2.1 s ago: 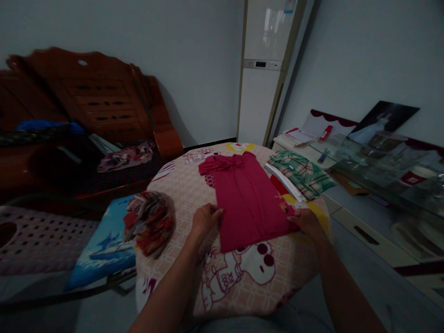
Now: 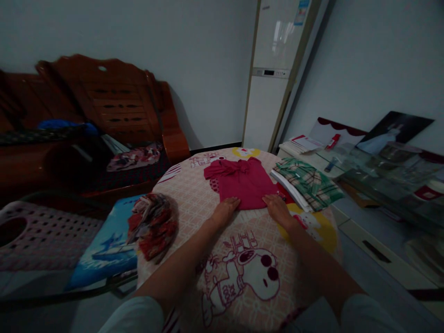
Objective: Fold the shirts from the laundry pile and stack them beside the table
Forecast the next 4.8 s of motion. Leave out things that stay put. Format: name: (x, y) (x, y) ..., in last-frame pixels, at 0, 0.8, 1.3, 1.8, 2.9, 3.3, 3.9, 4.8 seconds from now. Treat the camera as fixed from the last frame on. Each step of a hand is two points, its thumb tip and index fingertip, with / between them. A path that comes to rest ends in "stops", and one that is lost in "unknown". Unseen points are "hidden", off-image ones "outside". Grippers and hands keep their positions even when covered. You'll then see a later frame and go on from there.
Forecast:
magenta T-shirt: (244, 183) (235, 219) (238, 227) (239, 228) (240, 223) stops
left hand: (232, 212)/(241, 203) (207, 260)/(210, 257) (210, 178)/(213, 178) (217, 178)/(218, 174) (214, 176)/(215, 172) (215, 174)/(217, 172) (212, 172)/(214, 170) (211, 171)/(214, 168)
right hand: (268, 205)/(261, 201) (266, 250)/(267, 256) (255, 188)/(252, 190) (249, 180)/(246, 179) (250, 177)/(250, 177) (276, 172)/(276, 174) (254, 171)/(254, 173) (252, 169)/(251, 169)

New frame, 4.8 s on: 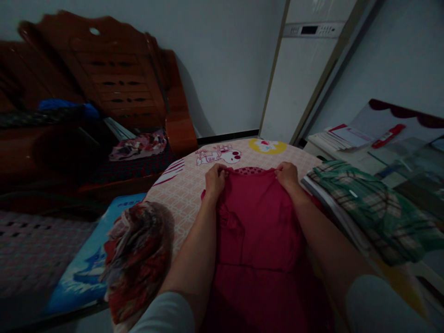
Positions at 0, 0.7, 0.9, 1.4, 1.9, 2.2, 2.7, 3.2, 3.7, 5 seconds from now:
magenta T-shirt: (258, 248) (252, 252) (245, 255) stops
left hand: (222, 172)/(226, 168) (200, 167)/(201, 161) (203, 184)/(203, 184) (199, 179)/(195, 187) (221, 177)/(223, 174) (212, 177)/(219, 173) (219, 180)/(229, 180) (219, 176)/(220, 176) (216, 178)/(223, 172) (259, 227)/(255, 223)
right hand: (277, 171)/(275, 172) (250, 183)/(245, 183) (240, 197)/(233, 199) (238, 195)/(235, 198) unknown

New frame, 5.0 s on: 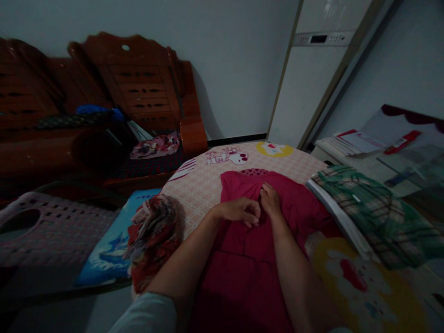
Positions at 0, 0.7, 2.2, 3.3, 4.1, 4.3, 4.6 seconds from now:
magenta T-shirt: (246, 248) (248, 246) (252, 247) hidden (256, 252) stops
left hand: (261, 223)/(258, 220) (241, 194)/(242, 182) (244, 196)/(244, 183) (277, 210)/(279, 206) (276, 207)/(270, 206) (270, 206)/(266, 206) (261, 205)/(255, 208)
right hand: (263, 190)/(255, 189) (258, 206)/(258, 210) (260, 191)/(257, 186) unknown

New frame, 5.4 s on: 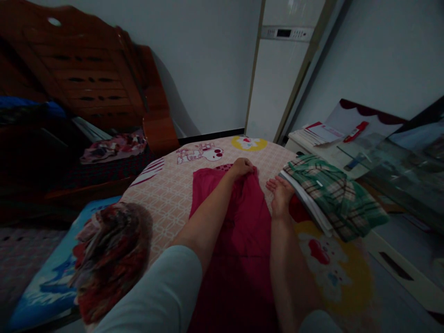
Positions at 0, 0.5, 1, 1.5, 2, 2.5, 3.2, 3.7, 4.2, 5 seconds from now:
magenta T-shirt: (237, 246) (239, 245) (238, 244) (232, 243) (232, 243) (230, 241) (228, 245) (231, 246) stops
left hand: (253, 172)/(253, 171) (251, 170)/(257, 164) (247, 161)/(252, 156) (235, 179)/(234, 181) (222, 178)/(219, 176) (224, 180)/(223, 176) (216, 185)/(217, 176) (221, 195)/(229, 188) (225, 193)/(229, 187) (208, 265)/(218, 251)
right hand: (275, 181)/(276, 178) (273, 177)/(273, 176) (258, 176)/(257, 174) (258, 176)/(256, 174) (253, 178)/(253, 174) (243, 185)/(241, 177) (240, 188)/(241, 178) (238, 210)/(232, 209) (232, 218)/(226, 218) (276, 259)/(270, 247)

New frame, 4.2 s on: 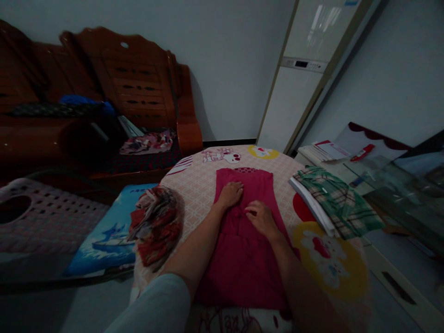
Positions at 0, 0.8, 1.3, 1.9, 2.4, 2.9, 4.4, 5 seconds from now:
magenta T-shirt: (244, 237) (249, 234) (248, 236) (250, 229) (250, 207) (247, 204) (247, 201) (250, 216)
left hand: (241, 191)/(245, 187) (227, 244)/(235, 235) (229, 246)/(232, 240) (231, 214)/(230, 216) (231, 176)/(233, 178) (236, 177)/(239, 174) (222, 174)/(222, 173) (220, 218)/(225, 216)
right hand: (247, 212)/(242, 210) (283, 250)/(278, 240) (286, 251)/(283, 250) (285, 221)/(282, 222) (276, 181)/(273, 179) (262, 182)/(260, 176) (271, 178)/(270, 175) (287, 224)/(275, 219)

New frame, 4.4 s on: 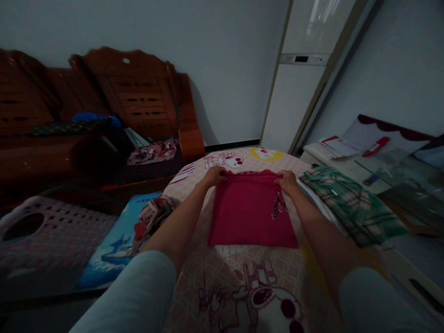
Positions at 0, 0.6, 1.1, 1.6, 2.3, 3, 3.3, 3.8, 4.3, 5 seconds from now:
magenta T-shirt: (251, 207) (254, 222) (251, 221) (250, 220) (254, 220) (348, 191) (357, 204) (354, 208) stops
red and grey patterned garment: (154, 220) (154, 220) (154, 220) (154, 220) (154, 220) (154, 220) (154, 220) (154, 220) (168, 232) (240, 249)
left hand: (224, 179)/(225, 178) (223, 226)/(228, 224) (240, 214)/(242, 201) (219, 205)/(218, 199) (221, 209)/(220, 205) (319, 148)/(327, 149) (309, 189)/(316, 175) (220, 228)/(224, 215) (180, 230)/(177, 223) (220, 250)/(228, 239)
right hand: (276, 180)/(275, 178) (295, 230)/(282, 225) (267, 213)/(264, 201) (283, 208)/(283, 201) (285, 213)/(286, 209) (391, 213)/(401, 215) (391, 242)/(400, 239) (263, 250)/(260, 240) (246, 270)/(244, 258) (288, 262)/(282, 247)

